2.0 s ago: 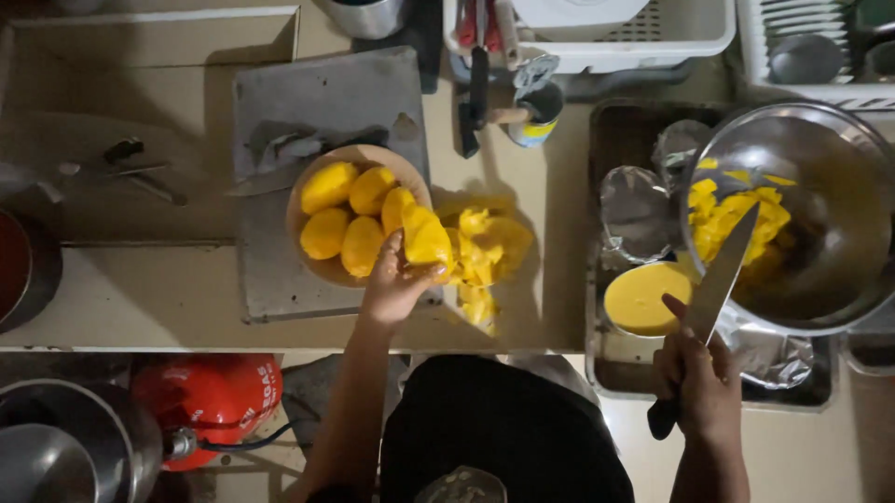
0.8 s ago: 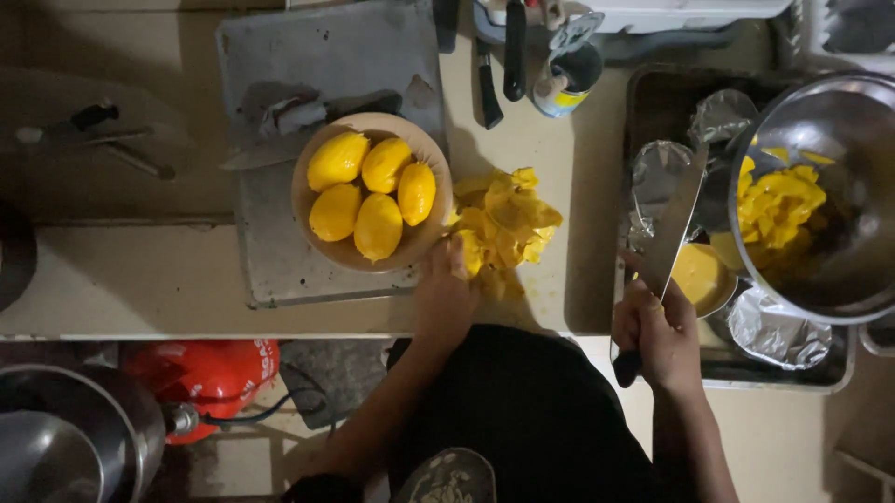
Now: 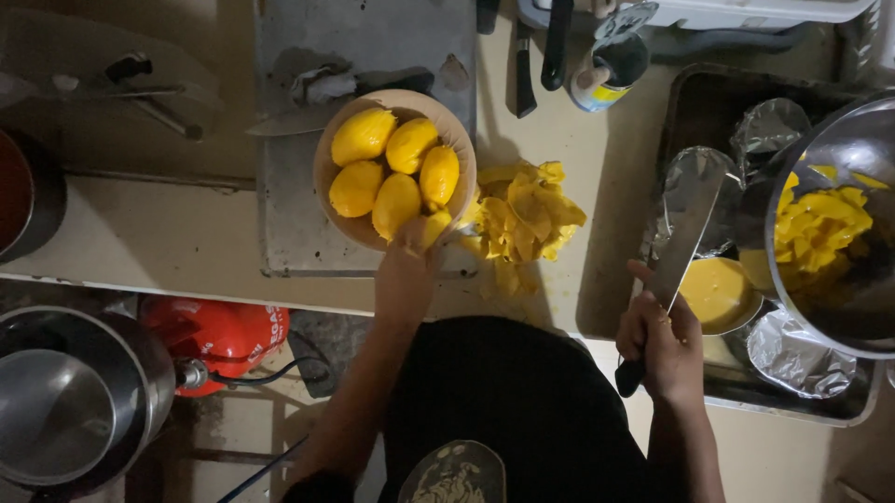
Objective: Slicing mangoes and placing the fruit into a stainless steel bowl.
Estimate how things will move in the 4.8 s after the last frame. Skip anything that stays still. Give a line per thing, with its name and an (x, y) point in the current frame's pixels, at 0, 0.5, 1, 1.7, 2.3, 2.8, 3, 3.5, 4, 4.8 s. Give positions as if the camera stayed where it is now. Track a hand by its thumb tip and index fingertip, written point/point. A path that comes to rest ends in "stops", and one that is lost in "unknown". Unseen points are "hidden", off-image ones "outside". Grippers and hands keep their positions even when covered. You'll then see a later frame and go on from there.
large kitchen knife with black handle: (675, 268) (663, 280) (659, 276) (658, 279) (615, 286) (596, 287) (655, 287) (773, 327) (799, 315) (804, 312)
trimmed yellow mango pit: (435, 228) (463, 228) (463, 236) (451, 279) stops
peeled yellow mango: (396, 205) (396, 205) (396, 205) (396, 205) (362, 198) (422, 271) (614, 262) outside outside outside
left hand: (432, 245)/(415, 218) (465, 243)/(449, 218) (460, 259)/(450, 231) (406, 223)/(378, 194) (403, 215)/(359, 156) (354, 193)/(419, 173) (499, 164)/(550, 141) (754, 220)/(792, 215) (775, 238)/(816, 236) (748, 222)/(790, 227)
right hand: (649, 296)/(635, 267) (645, 301)/(625, 273) (637, 302)/(619, 274) (640, 304)/(622, 276) (596, 298)/(585, 270) (582, 319)/(584, 301) (648, 332)/(630, 332) (747, 377)/(749, 380) (757, 360)/(778, 372) (770, 362)/(785, 372)

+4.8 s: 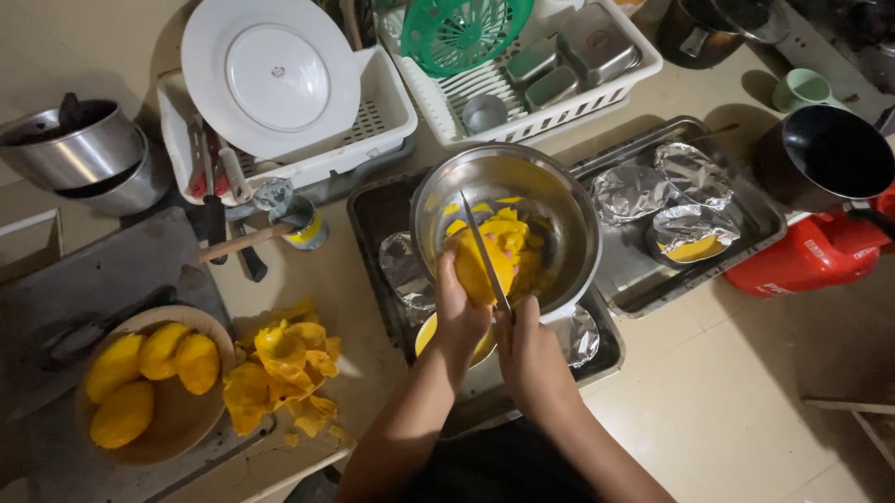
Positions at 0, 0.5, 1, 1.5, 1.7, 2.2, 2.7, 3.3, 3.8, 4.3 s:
large kitchen knife with black handle: (494, 277) (492, 275) (497, 276) (487, 279) (487, 282) (485, 282) (479, 295) (493, 277) (527, 282) (503, 277)
left hand: (448, 246)/(479, 235) (457, 244)/(478, 232) (443, 239)/(479, 232) (446, 245)/(472, 233) (446, 247)/(468, 232) (437, 254)/(467, 233) (438, 261)/(470, 238) (452, 254)/(477, 230) (436, 247)/(475, 233) (437, 252)/(465, 238)
right hand: (499, 318)/(518, 318) (491, 312)/(513, 317) (499, 319)/(519, 320) (491, 324)/(511, 324) (493, 326)/(513, 327) (491, 326)/(512, 326) (483, 324)/(502, 320) (498, 312)/(505, 308) (535, 301)/(522, 294) (509, 318)/(519, 325)

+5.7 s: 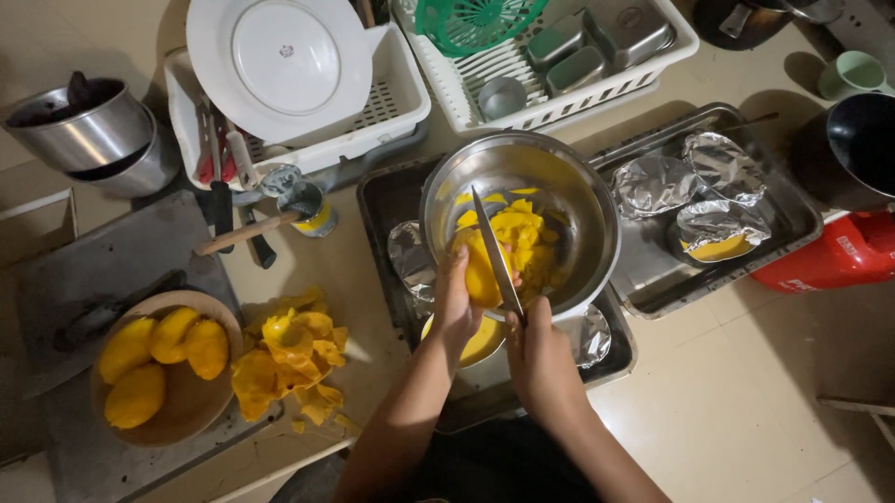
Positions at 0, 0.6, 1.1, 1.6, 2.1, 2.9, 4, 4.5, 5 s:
large kitchen knife with black handle: (502, 272) (504, 269) (519, 267) (517, 270) (527, 266) (513, 271) (511, 274) (505, 278) (502, 279)
left hand: (461, 245)/(486, 235) (458, 241)/(497, 236) (459, 241)/(477, 219) (479, 244)/(494, 226) (462, 233)/(488, 220) (478, 233)/(509, 224) (462, 235)/(501, 221) (443, 233)/(481, 219) (458, 238)/(493, 223)
right hand: (509, 318)/(528, 321) (507, 308)/(522, 312) (519, 309)/(538, 314) (517, 308)/(538, 310) (528, 309)/(547, 313) (514, 308)/(533, 308) (512, 308)/(532, 308) (511, 318)/(531, 318) (507, 317)/(526, 312)

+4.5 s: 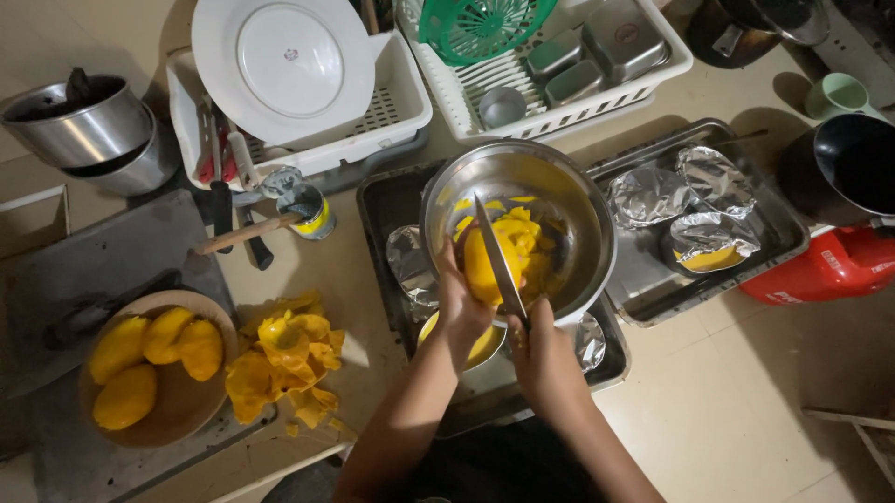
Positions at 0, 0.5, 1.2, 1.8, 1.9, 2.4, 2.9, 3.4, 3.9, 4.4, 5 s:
large kitchen knife with black handle: (505, 282) (501, 283) (550, 314) (556, 302) (553, 300) (543, 290) (538, 284) (541, 275) (545, 270) (577, 261) (564, 266)
peeled yellow mango: (489, 265) (499, 267) (499, 268) (524, 256) (523, 253) (517, 255) (512, 264) (514, 268) (518, 274) (510, 272) (492, 268)
left hand: (444, 237)/(481, 224) (458, 242)/(493, 228) (466, 238)/(495, 211) (501, 227)/(526, 214) (499, 226)/(525, 211) (493, 230)/(520, 219) (488, 237)/(517, 225) (493, 239)/(525, 228) (492, 239)/(528, 231) (489, 247)/(515, 228) (474, 241)/(499, 221)
right hand: (510, 322)/(530, 322) (505, 321)/(524, 316) (565, 352)/(566, 335) (582, 346)/(570, 315) (577, 341)/(563, 307) (571, 326)/(554, 299) (564, 320)/(547, 289) (565, 312)/(554, 286) (563, 307)/(551, 280) (583, 286)/(595, 229) (568, 275)/(573, 246)

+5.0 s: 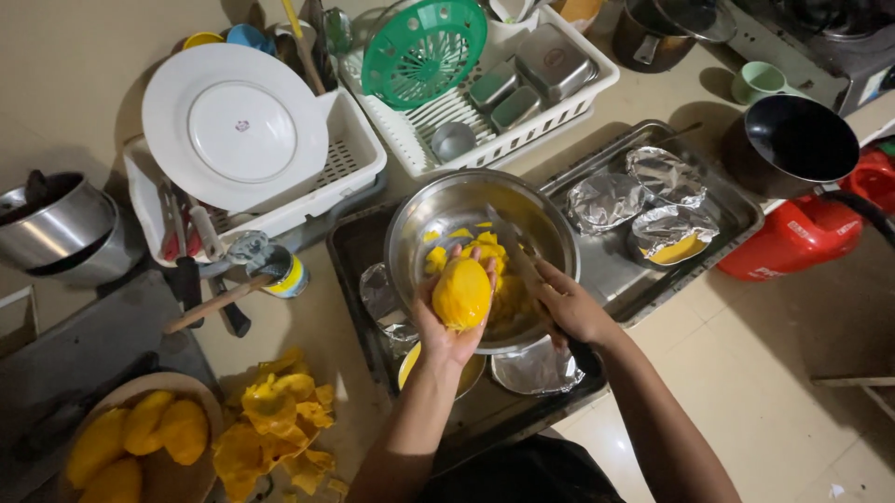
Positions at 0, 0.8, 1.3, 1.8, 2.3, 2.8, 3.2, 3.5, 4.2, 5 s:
large kitchen knife with black handle: (531, 279) (486, 318) (492, 315) (496, 312) (494, 309) (497, 307) (497, 302) (499, 299) (500, 293) (507, 283)
peeled yellow mango: (461, 293) (468, 279) (469, 276) (471, 275) (474, 276) (475, 279) (478, 283) (478, 285) (478, 291) (477, 297)
left hand: (439, 270)/(460, 247) (450, 252)/(470, 240) (449, 254)/(475, 238) (451, 252)/(476, 235) (449, 258)/(476, 241) (447, 260)/(475, 243) (454, 254)/(482, 245) (447, 260)/(481, 245) (452, 266)/(485, 253) (457, 268)/(482, 254)
right hand: (536, 288)/(537, 259) (518, 348)/(500, 319) (524, 345)/(503, 313) (525, 345)/(505, 312) (523, 339)/(503, 310) (527, 337)/(510, 306) (525, 331)/(508, 300) (524, 328)/(507, 297) (520, 320)/(507, 290) (524, 312)/(511, 280)

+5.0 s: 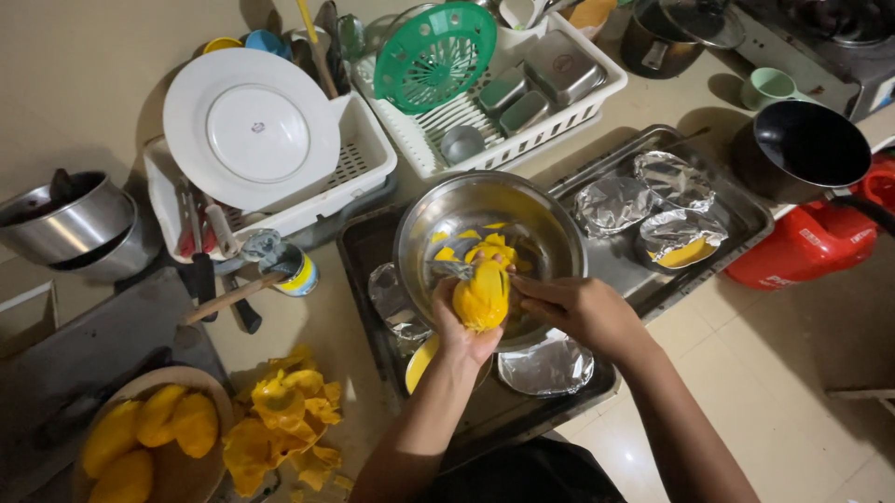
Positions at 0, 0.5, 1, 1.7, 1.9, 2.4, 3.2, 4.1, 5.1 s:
large kitchen knife with black handle: (509, 282) (519, 277) (497, 306) (498, 304) (500, 301) (499, 299) (504, 290) (508, 279) (514, 270)
peeled yellow mango: (480, 296) (479, 293) (469, 271) (472, 271) (471, 271) (477, 275) (475, 278) stops
left hand: (460, 269)/(484, 254) (452, 266)/(483, 248) (445, 252)/(468, 237) (446, 253)/(474, 236) (448, 250)/(470, 237) (451, 254)/(475, 239) (445, 254)/(473, 238) (445, 257)/(477, 241) (454, 263)/(483, 241)
right hand: (526, 311)/(513, 279) (535, 303)/(523, 273) (526, 338)/(507, 305) (526, 332)/(509, 301) (527, 332)/(509, 301) (525, 328)/(510, 297) (531, 321)/(516, 290) (524, 306)/(509, 275) (527, 295)/(513, 266)

